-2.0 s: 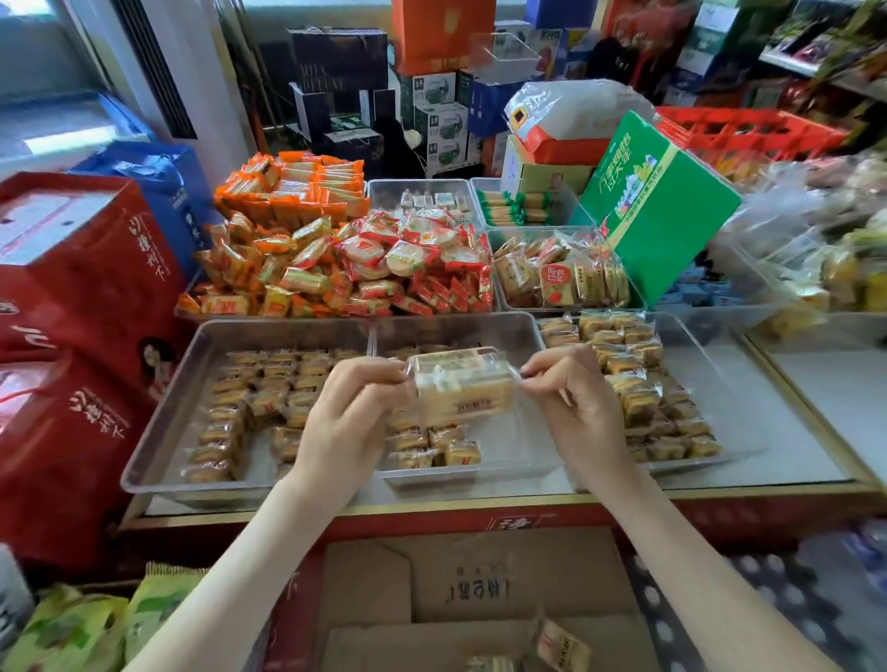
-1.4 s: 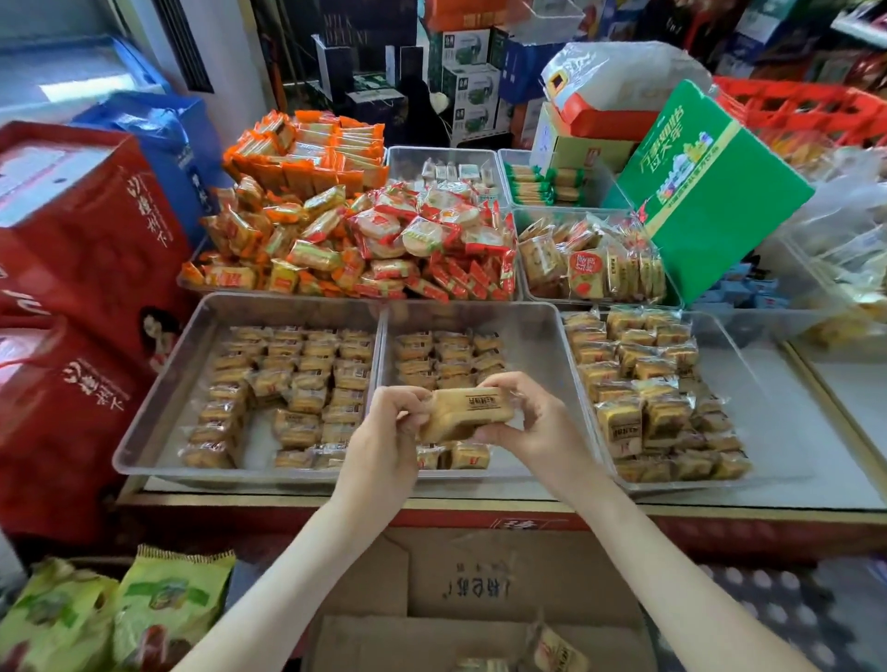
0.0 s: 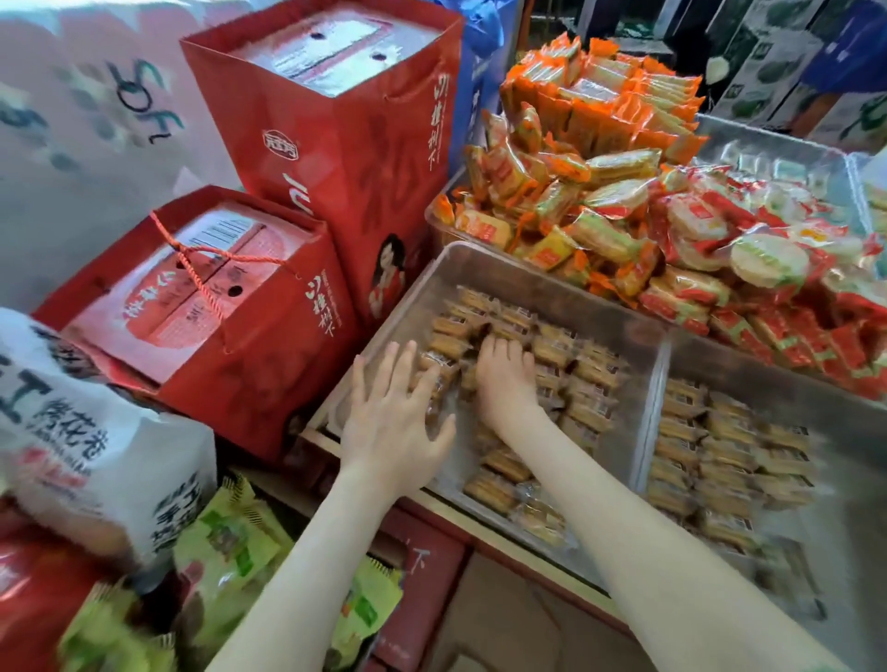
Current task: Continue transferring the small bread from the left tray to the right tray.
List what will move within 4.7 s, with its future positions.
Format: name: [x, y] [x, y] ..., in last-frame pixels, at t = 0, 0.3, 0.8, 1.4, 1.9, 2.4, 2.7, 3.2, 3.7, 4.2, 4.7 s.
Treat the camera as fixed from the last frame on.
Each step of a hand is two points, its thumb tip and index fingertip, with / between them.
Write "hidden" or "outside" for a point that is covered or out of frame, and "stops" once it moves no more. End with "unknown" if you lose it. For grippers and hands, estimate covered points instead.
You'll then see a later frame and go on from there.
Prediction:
small wrapped bread packet: [471, 377] [474, 374] [687, 514] outside outside hidden outside outside outside hidden hidden
small wrapped bread packet: hidden hidden [607, 442] outside outside outside [878, 664] outside [865, 621] outside outside
left hand: [453, 410]/[435, 357] [453, 411]/[434, 349] [611, 509]/[620, 385] outside outside outside outside outside outside outside outside
right hand: [485, 385]/[491, 332] [498, 392]/[496, 345] [617, 507]/[614, 400] outside outside outside outside outside outside outside outside

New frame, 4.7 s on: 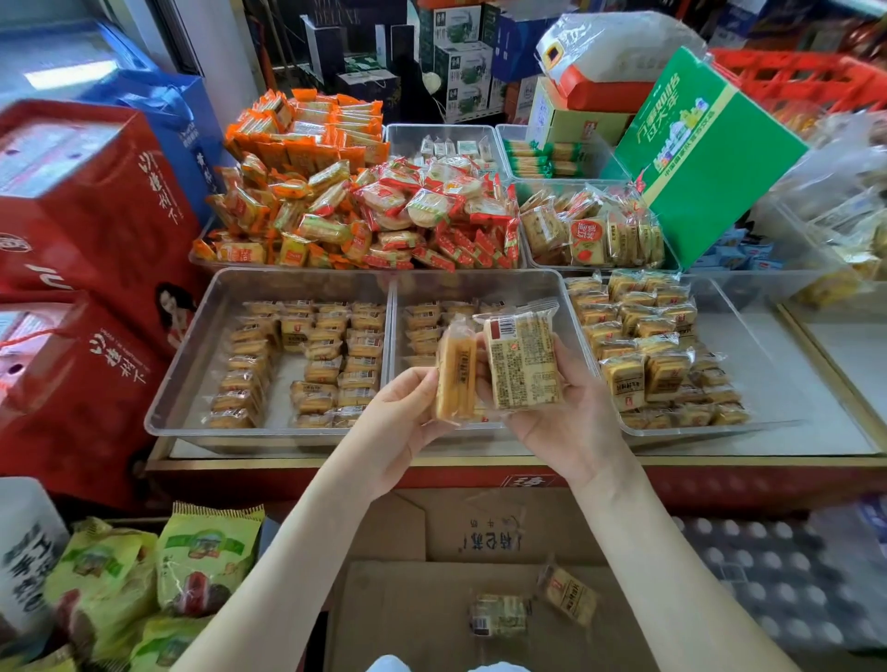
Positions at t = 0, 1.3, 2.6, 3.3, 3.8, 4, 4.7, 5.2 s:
small wrapped bread packet: hidden hidden hidden hidden [516, 392] [506, 380] [495, 361] [496, 357]
small wrapped bread packet: [523, 359] [484, 418] [502, 418] [510, 367] [430, 326] [430, 333] [444, 335] [499, 338]
small wrapped bread packet: [457, 371] [372, 381] [446, 405] [468, 371] [399, 343] [397, 348] [408, 347] [469, 336]
left hand: [442, 371]/[462, 380] [370, 382]/[345, 361] [422, 365]/[463, 381] [505, 382]/[480, 380] [431, 342]/[407, 341] [431, 351]/[403, 345] [440, 360]/[417, 349] [493, 341]/[469, 336]
right hand: [541, 332]/[490, 327] [498, 388]/[455, 370] [507, 378]/[460, 368] [485, 365]/[502, 332] [538, 425]/[509, 365] [520, 394]/[492, 362] [497, 348]/[503, 353] [517, 331]/[499, 356]

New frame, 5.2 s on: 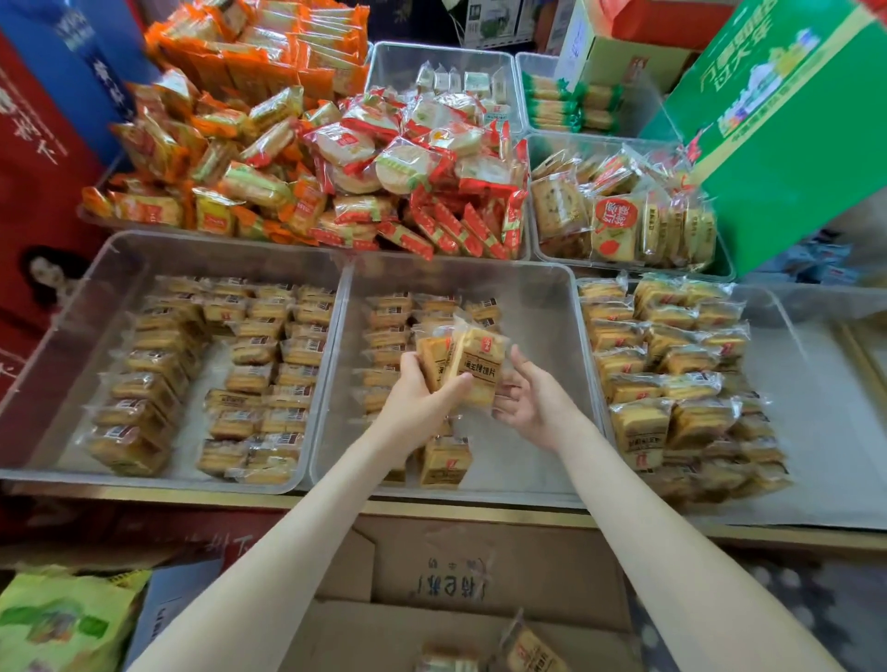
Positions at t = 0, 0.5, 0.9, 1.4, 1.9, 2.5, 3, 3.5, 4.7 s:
small wrapped bread packet: [477, 366] [499, 385] [504, 396] [493, 414] [476, 414] stops
small wrapped bread packet: [438, 356] [472, 376] [486, 381] [488, 392] [476, 389] stops
small wrapped bread packet: [224, 312] [224, 312] [224, 312] [224, 312] [224, 312] [224, 312] [224, 312] [210, 322] [355, 534]
left hand: [468, 370]/[440, 355] [491, 408]/[464, 367] [462, 444]/[444, 362] [445, 451]/[437, 371] [450, 453]/[437, 369] [331, 414]/[321, 375] [95, 406]/[99, 382] [102, 414]/[104, 383] [338, 538]/[379, 500]
right hand: [506, 349]/[480, 376] [480, 410]/[468, 383] [485, 429]/[475, 390] [475, 437]/[502, 380] [449, 444]/[485, 376] [441, 396]/[471, 311] [218, 354]/[214, 296] [220, 333]/[219, 284] [358, 536]/[350, 390]

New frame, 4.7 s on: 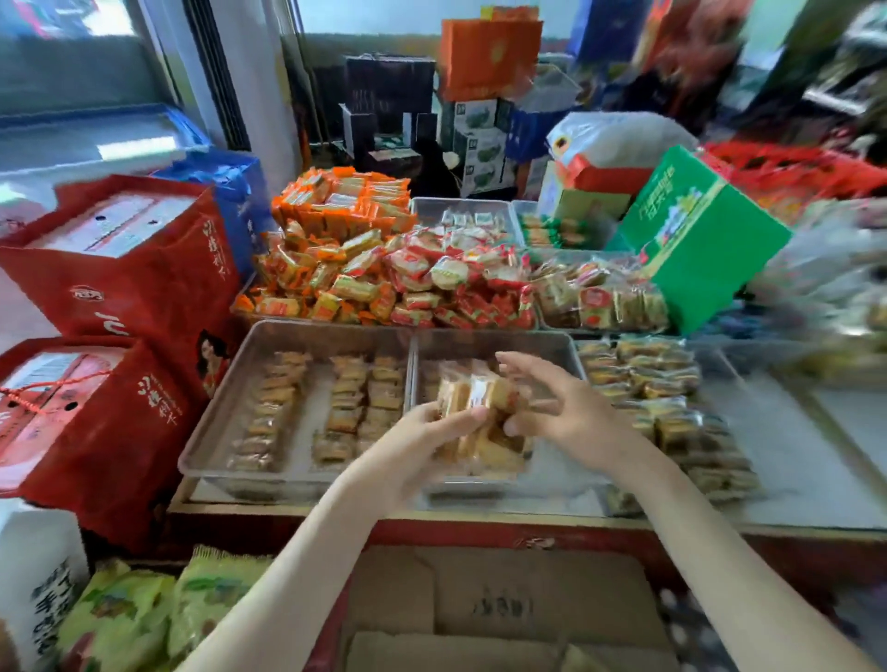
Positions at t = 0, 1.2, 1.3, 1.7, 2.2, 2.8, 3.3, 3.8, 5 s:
small wrapped bread packet: [492, 420] [570, 497] [543, 471] [520, 420] [523, 420] [611, 419] [561, 425] [522, 448] hidden
small wrapped bread packet: [455, 413] [539, 481] [521, 469] [498, 432] [494, 433] [497, 435] [460, 428] [419, 425] [479, 432]
left hand: [488, 416]/[493, 420] [560, 506]/[541, 479] [553, 475]/[532, 467] [524, 419]/[533, 426] [528, 425]/[506, 423] [488, 426]/[494, 427] [454, 427]/[458, 426] [416, 426]/[419, 420] [443, 430]/[449, 432]
right hand: [493, 422]/[488, 352] [585, 426]/[580, 439] [589, 410]/[581, 410] [552, 451]/[553, 432] [569, 441]/[559, 428] [622, 397]/[565, 393] [562, 456]/[546, 399] [510, 459]/[553, 418] [515, 419]/[510, 422]

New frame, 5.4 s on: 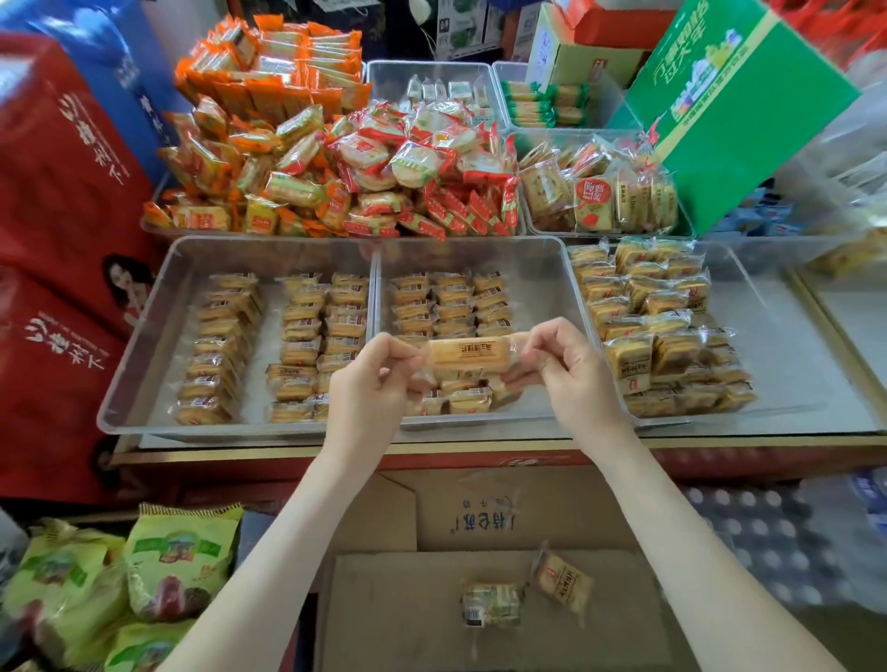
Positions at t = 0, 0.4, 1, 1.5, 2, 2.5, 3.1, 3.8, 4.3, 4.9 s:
small wrapped bread packet: [468, 355] [519, 375] [517, 394] [512, 394] stops
small wrapped bread packet: [202, 410] [202, 410] [202, 410] [197, 408] [192, 406] [187, 404] [176, 360] [401, 436] [366, 407] [271, 345]
small wrapped bread packet: hidden hidden hidden hidden hidden hidden [143, 364] [373, 381] [331, 373] [222, 330]
left hand: [401, 361]/[412, 369] [456, 389]/[476, 362] [404, 485]/[381, 437] [211, 438]/[178, 414] [187, 388]/[184, 360] [129, 375]/[110, 349] [148, 376]/[144, 341] [404, 433]/[421, 369] [369, 392]/[382, 385] [269, 330]/[288, 325]
right hand: [526, 348]/[522, 357] [554, 382]/[539, 351] [529, 393]/[517, 377] [324, 377]/[307, 327] [280, 361]/[249, 368] [180, 415]/[163, 371] [210, 378]/[161, 324] [415, 361]/[409, 362] [417, 347]/[424, 335] [426, 417]/[439, 387]

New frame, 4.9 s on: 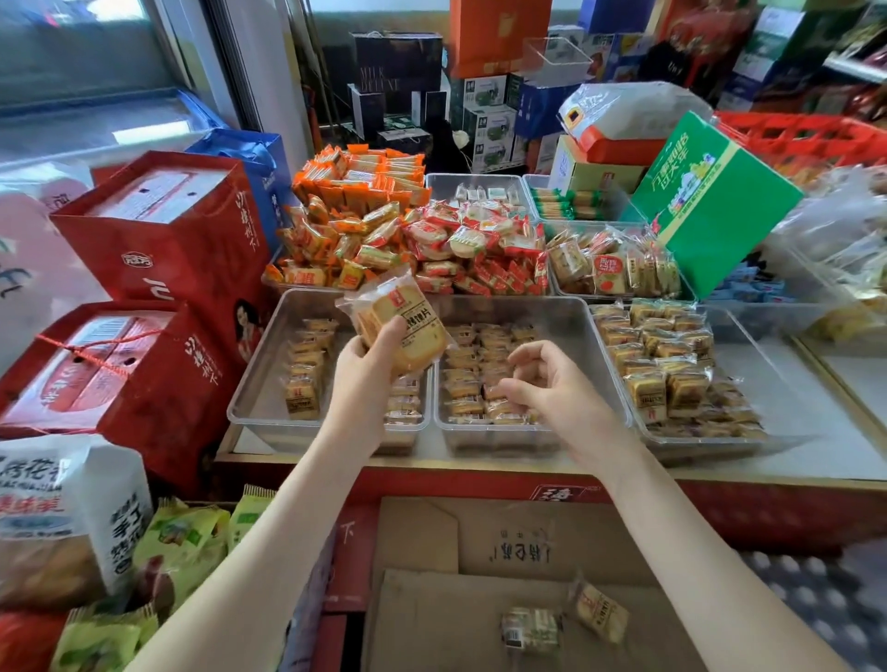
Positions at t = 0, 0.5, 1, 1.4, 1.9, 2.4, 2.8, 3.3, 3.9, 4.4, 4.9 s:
small wrapped bread packet: [405, 323] [446, 331] [463, 336] [470, 350] [544, 379] [565, 346] [553, 324] [559, 338] [550, 339] hidden hidden
small wrapped bread packet: [369, 319] [406, 328] [420, 330] [425, 339] [481, 376] [445, 351] [455, 344] [471, 345] [478, 357] [514, 315] [535, 331]
left hand: [399, 318]/[404, 321] [439, 328]/[443, 331] [451, 333]/[459, 332] [452, 343]/[467, 340] [503, 380]/[490, 364] [459, 343]/[458, 344] [467, 340]/[464, 337] [481, 342]/[476, 335] [489, 356]/[482, 351] [489, 324]/[494, 303] [493, 336]/[513, 321]
right hand: [495, 382]/[503, 363] [487, 361]/[486, 333] [500, 361]/[507, 336] [510, 384]/[532, 347] [540, 352]/[524, 343] [563, 335]/[567, 302] [550, 322]/[558, 316] [554, 366]/[547, 328] [557, 344]/[545, 299] [534, 312]/[527, 302] [547, 340]/[532, 316]

